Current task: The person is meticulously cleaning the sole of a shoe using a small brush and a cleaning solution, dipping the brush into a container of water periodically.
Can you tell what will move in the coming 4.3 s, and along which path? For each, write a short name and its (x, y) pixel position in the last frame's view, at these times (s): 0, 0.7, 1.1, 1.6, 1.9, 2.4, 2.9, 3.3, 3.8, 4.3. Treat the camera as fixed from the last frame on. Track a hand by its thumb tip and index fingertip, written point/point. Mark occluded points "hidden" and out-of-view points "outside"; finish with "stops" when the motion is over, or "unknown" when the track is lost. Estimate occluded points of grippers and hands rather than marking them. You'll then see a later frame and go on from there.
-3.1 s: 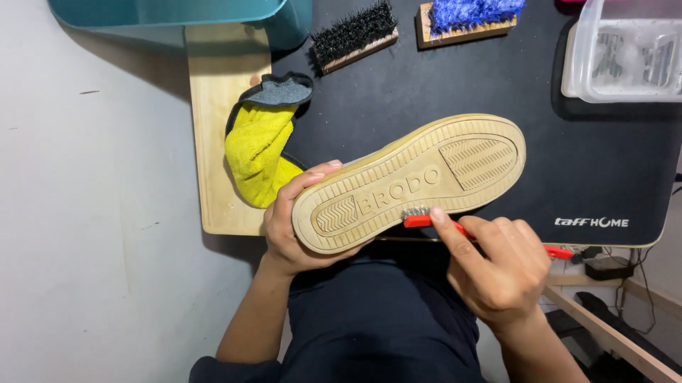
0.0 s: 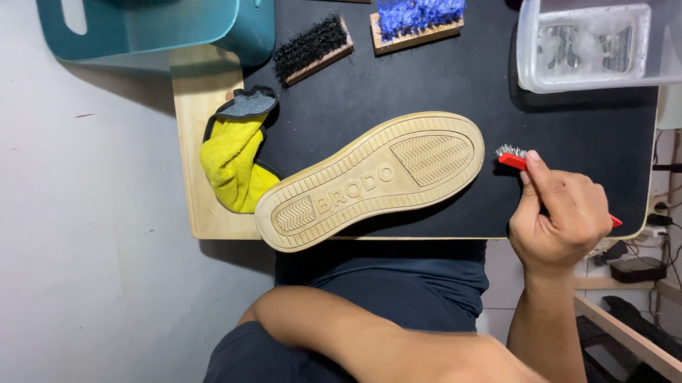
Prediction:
shoe with tan sole: (371, 181) (390, 172) (390, 168) (390, 167) (391, 166) (391, 167) (390, 166) (390, 167) (391, 171) (395, 160)
small red-handled brush: (557, 188) (514, 198) (519, 179) (562, 147) (552, 150) (580, 126) (538, 155) (547, 159) (598, 166) (562, 200)
left hand: outside/(580, 347) (347, 224)/(317, 150) (346, 218)/(318, 148) (345, 217)/(319, 145) (343, 217)/(320, 144) (344, 217)/(321, 147) (342, 218)/(322, 146) (341, 217)/(321, 145) (342, 217)/(321, 148) (345, 212)/(327, 135)
right hand: (537, 163)/(530, 155) (446, 201)/(464, 194) (459, 187)/(469, 181) (491, 162)/(509, 158) (482, 171)/(500, 165) (493, 154)/(520, 154) (465, 183)/(492, 175) (472, 173)/(501, 172) (513, 152)/(542, 160) (507, 196)/(539, 185)

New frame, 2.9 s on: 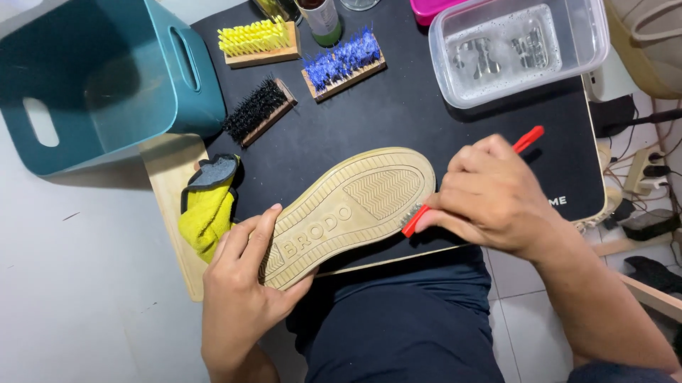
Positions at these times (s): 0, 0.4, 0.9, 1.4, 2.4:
shoe with tan sole: (340, 217) (340, 218) (342, 221) (344, 209) (347, 201)
small red-handled brush: (471, 180) (483, 180) (533, 176) (507, 214) (477, 224)
left hand: (313, 268)/(278, 210) (312, 267)/(277, 209) (312, 267)/(277, 211) (313, 264)/(280, 199) (314, 255)/(284, 190)
right hand: (412, 218)/(437, 204) (420, 205)/(447, 197) (456, 175)/(484, 177) (458, 218)/(484, 203) (441, 203)/(436, 208)

